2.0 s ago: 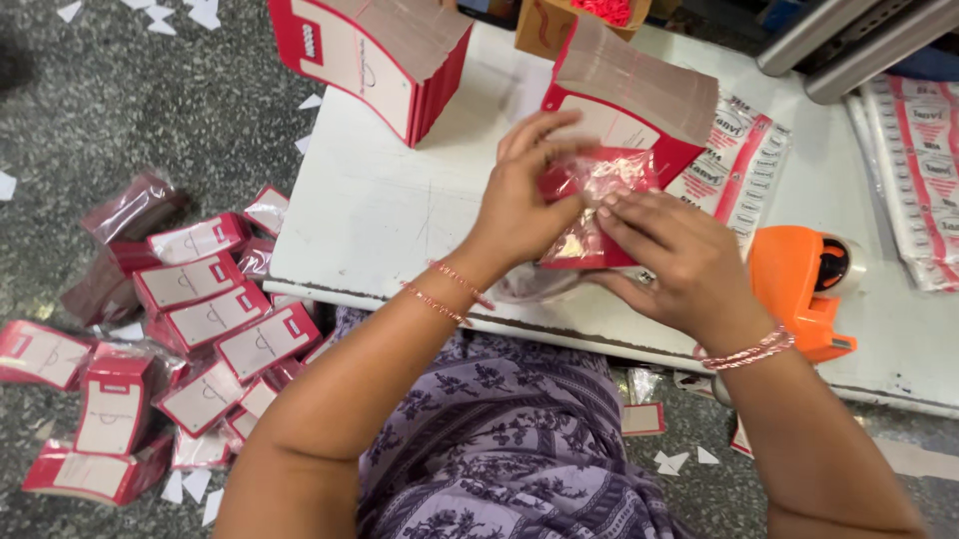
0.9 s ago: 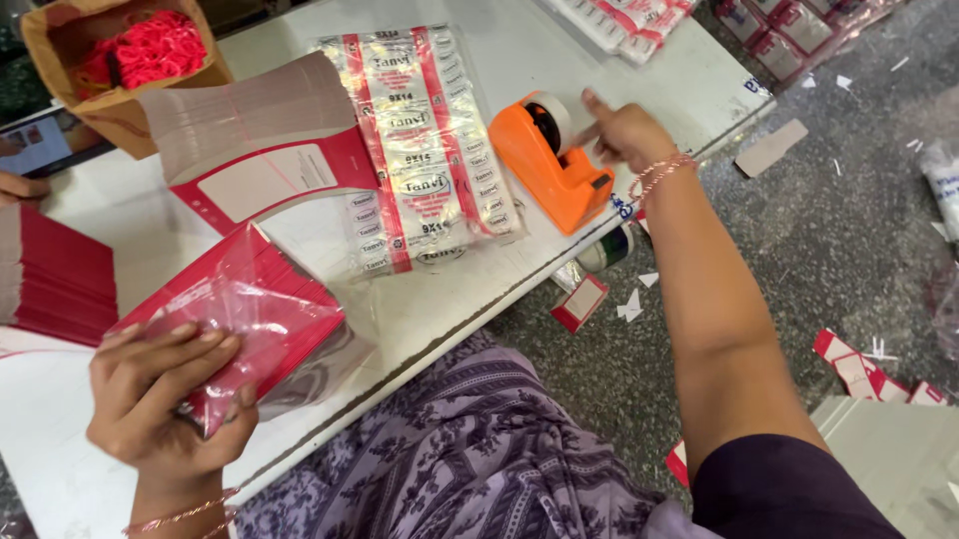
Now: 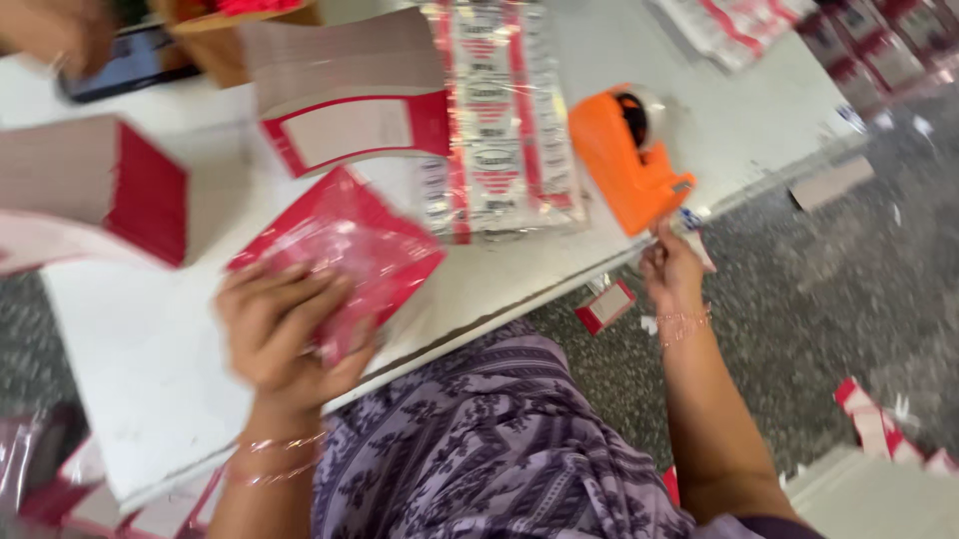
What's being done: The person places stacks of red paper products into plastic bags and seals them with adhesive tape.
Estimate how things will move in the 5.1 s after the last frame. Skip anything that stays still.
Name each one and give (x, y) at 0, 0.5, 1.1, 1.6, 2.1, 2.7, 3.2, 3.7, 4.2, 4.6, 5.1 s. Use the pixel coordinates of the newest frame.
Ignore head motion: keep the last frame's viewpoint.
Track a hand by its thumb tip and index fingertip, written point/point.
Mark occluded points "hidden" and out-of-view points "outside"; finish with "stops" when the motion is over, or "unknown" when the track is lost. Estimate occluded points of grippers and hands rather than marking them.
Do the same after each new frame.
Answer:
bagged stack of red paper sleeves: (345, 258) (369, 252) (336, 270) (373, 246) (401, 235) (386, 239) (404, 231) outside (222, 509) outside outside
clear plastic bag: hidden hidden hidden hidden hidden hidden hidden hidden hidden (481, 273) (500, 282)
strip of clear tape: (659, 228) (420, 205) (475, 229) (483, 211) hidden hidden hidden hidden hidden hidden hidden
left hand: (373, 314)/(346, 284) (444, 285)/(408, 263) (421, 288)/(385, 266) (433, 284)/(404, 265) (411, 345)/(257, 301) (416, 322)/(335, 273) (402, 333)/(328, 281) outside (196, 521)/(171, 537) (439, 398)/(422, 372) (463, 317)/(463, 317)
right hand: (657, 219)/(649, 229) (420, 205)/(446, 217) (486, 234)/(536, 261) (498, 244)/(496, 245) (481, 275)/(483, 254) (470, 245)/(460, 209) (451, 342)/(449, 262) (521, 270)/(524, 250) (529, 248)/(527, 240) (488, 323)/(495, 318) (500, 326)/(487, 295)

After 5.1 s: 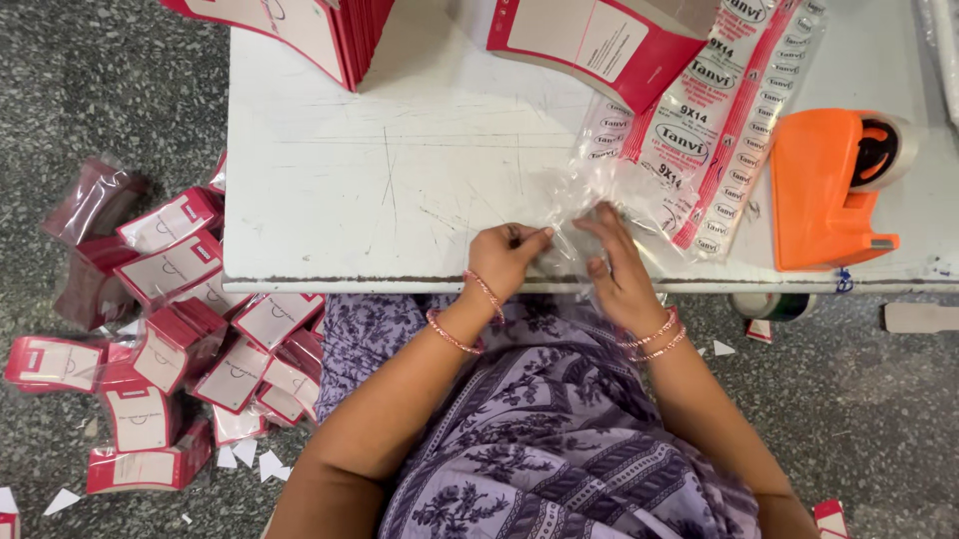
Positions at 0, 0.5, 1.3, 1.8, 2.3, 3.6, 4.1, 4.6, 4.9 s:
stack of red paper sleeves: (307, 33) (307, 33) (307, 33) (307, 33) (307, 33) (307, 33) (307, 33) (307, 33) outside
clear plastic bag: (599, 217) (505, 234) (433, 294) (432, 295) (496, 232) (463, 207) (357, 161) (368, 193) (325, 175)
left hand: (547, 235)/(541, 237) (395, 240)/(389, 242) (291, 249)/(292, 217) (472, 352)/(467, 302) (503, 309)/(499, 268) (478, 317)/(489, 257) (475, 319)/(497, 281) (326, 232)/(300, 171) (334, 229)/(304, 172)
right hand: (583, 258)/(579, 225) (635, 180)/(639, 178) (561, 308)/(544, 291) (541, 311)/(532, 311) (513, 331)/(520, 317) (501, 275)/(494, 249) (321, 251)/(283, 155) (341, 165)/(331, 154) outside

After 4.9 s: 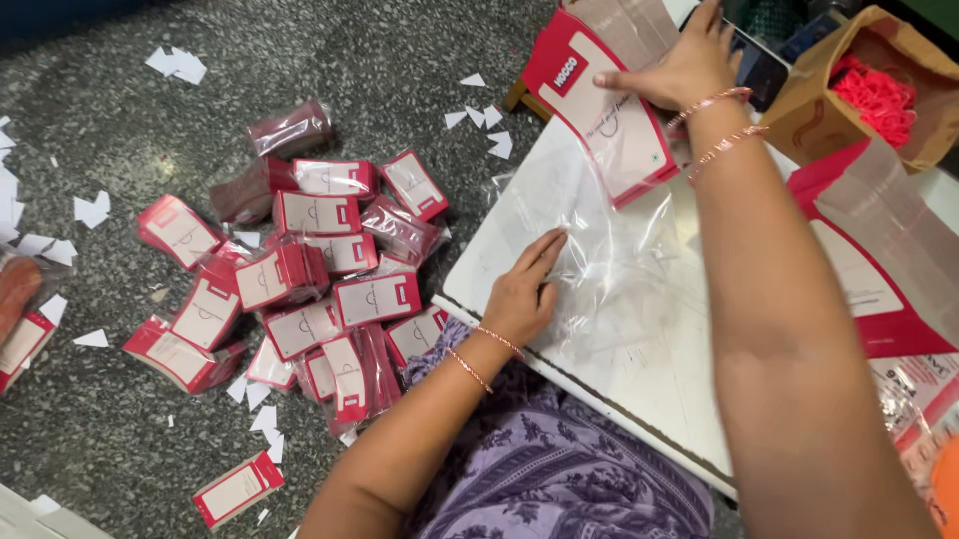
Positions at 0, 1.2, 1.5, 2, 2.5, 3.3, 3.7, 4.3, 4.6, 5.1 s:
stack of red paper sleeves: (614, 97) (730, 465) (700, 454) (701, 438) (682, 465) (655, 414) (674, 398) (755, 301) (748, 294) (691, 270)
clear plastic bag: (577, 240) (743, 252) (707, 264) (639, 217) (646, 222) (677, 233) (697, 232) (784, 251) (806, 259) (690, 262)
left hand: (549, 281)/(566, 229) (683, 332)/(784, 322) (682, 402)/(779, 365) (668, 301)/(715, 282) (680, 326)/(753, 324) (722, 368)/(742, 352) (695, 400)/(727, 388) (742, 377)/(712, 221) (662, 363)/(695, 214) (596, 375)/(625, 272)
right hand: (610, 78)/outside (763, 503)/(773, 415) (738, 440)/(748, 357) (735, 424)/(720, 367) (726, 494)/(719, 391) (689, 342)/(676, 324) (723, 336)/(706, 324) (789, 357)/(829, 279) (780, 369)/(861, 269) (636, 388)/(629, 338)

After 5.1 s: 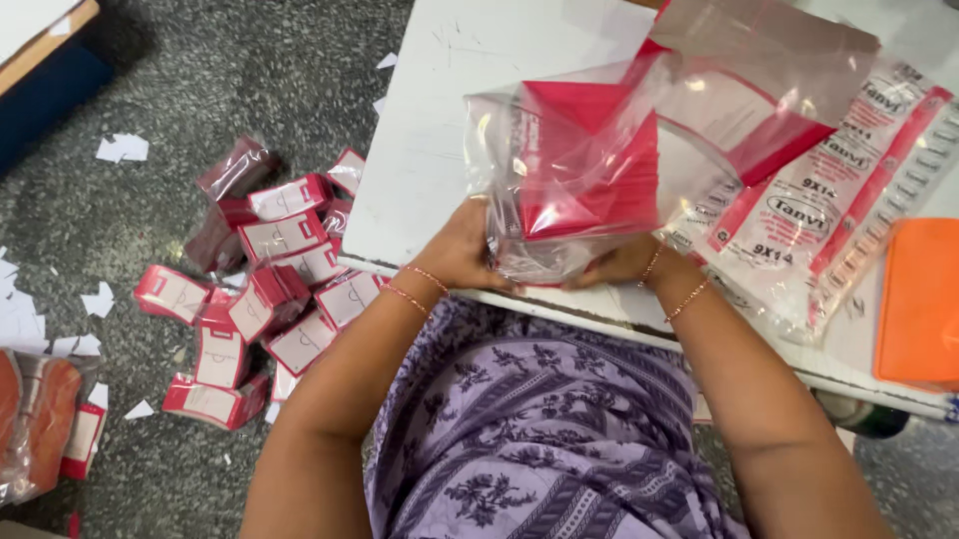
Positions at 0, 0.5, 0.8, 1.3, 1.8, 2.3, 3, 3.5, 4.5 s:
stack of red paper sleeves: (584, 172) (542, 149) (543, 135) (599, 149) (625, 201) (605, 194) (601, 180) (625, 186) (635, 206)
clear plastic bag: (577, 165) (542, 141) (539, 124) (599, 149) (620, 202) (596, 195) (601, 174) (625, 177) (639, 194)
left hand: (514, 300)/(509, 195) (500, 267)/(474, 221) (491, 232)/(477, 232) (499, 35)/(476, 75) (521, 136)/(504, 162) (465, 155)/(492, 155) (532, 214)/(530, 121) (562, 201)/(581, 136) (633, 234)/(647, 200)
right hand: (573, 302)/(559, 258) (554, 261)/(567, 225) (601, 238)/(599, 230) (788, 39)/(785, 105) (803, 134)/(829, 121) (680, 201)/(661, 157) (600, 243)/(599, 126) (713, 227)/(681, 173) (723, 132)/(704, 108)

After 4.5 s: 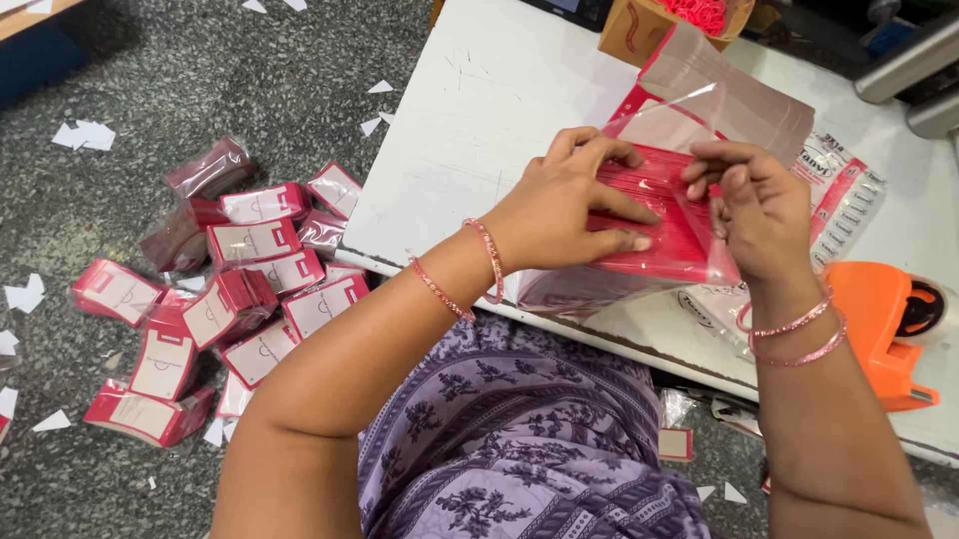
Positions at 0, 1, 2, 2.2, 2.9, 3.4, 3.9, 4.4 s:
stack of red paper sleeves: (637, 232) (634, 229) (638, 233) (640, 228) (634, 226) (634, 223) (624, 217) (614, 211)
clear plastic bag: (641, 222) (638, 222) (638, 230) (640, 228) (634, 226) (633, 223) (622, 217) (611, 211)
strip of clear tape: hidden hidden hidden hidden hidden hidden (843, 354) (856, 426)
left hand: (638, 253)/(652, 225) (631, 191)/(640, 209) (649, 218)/(631, 212) (643, 214)/(629, 211) (624, 247)/(642, 215) (617, 278)/(626, 227) (608, 264)/(617, 218) (601, 261)/(604, 211)
right hand: (714, 177)/(699, 157) (704, 304)/(720, 205) (679, 171)/(690, 157) (681, 148)/(687, 137) (639, 281)/(650, 230) outside/(935, 339) (928, 329)/(837, 354) (890, 406)/(875, 422)

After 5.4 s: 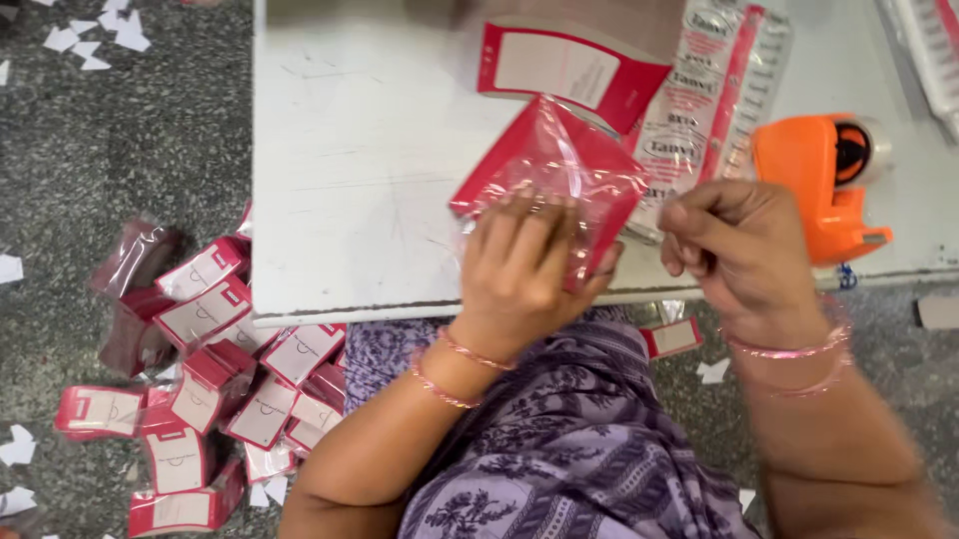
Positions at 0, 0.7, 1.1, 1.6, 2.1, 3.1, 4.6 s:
stack of red paper sleeves: (551, 192) (517, 214) (519, 206) (566, 197) (576, 202) (396, 253) (221, 244)
clear plastic bag: (551, 192) (514, 214) (515, 206) (566, 197) (576, 202) (396, 253) (221, 244)
strip of clear tape: (647, 202) (576, 171) (662, 198) (628, 228) (598, 225) hidden hidden
left hand: (611, 244)/(566, 204) (608, 255)/(578, 220) (608, 252)/(569, 211) (614, 253)/(580, 213) (566, 147)/(517, 92) (405, 351)/(349, 306) (540, 303)/(524, 286)
right hand: (686, 214)/(683, 224) (586, 166)/(642, 195) (688, 217)/(710, 258) (657, 254)/(651, 264) (625, 245)/(616, 261) (530, 325)/(494, 279) (522, 357)/(539, 317)

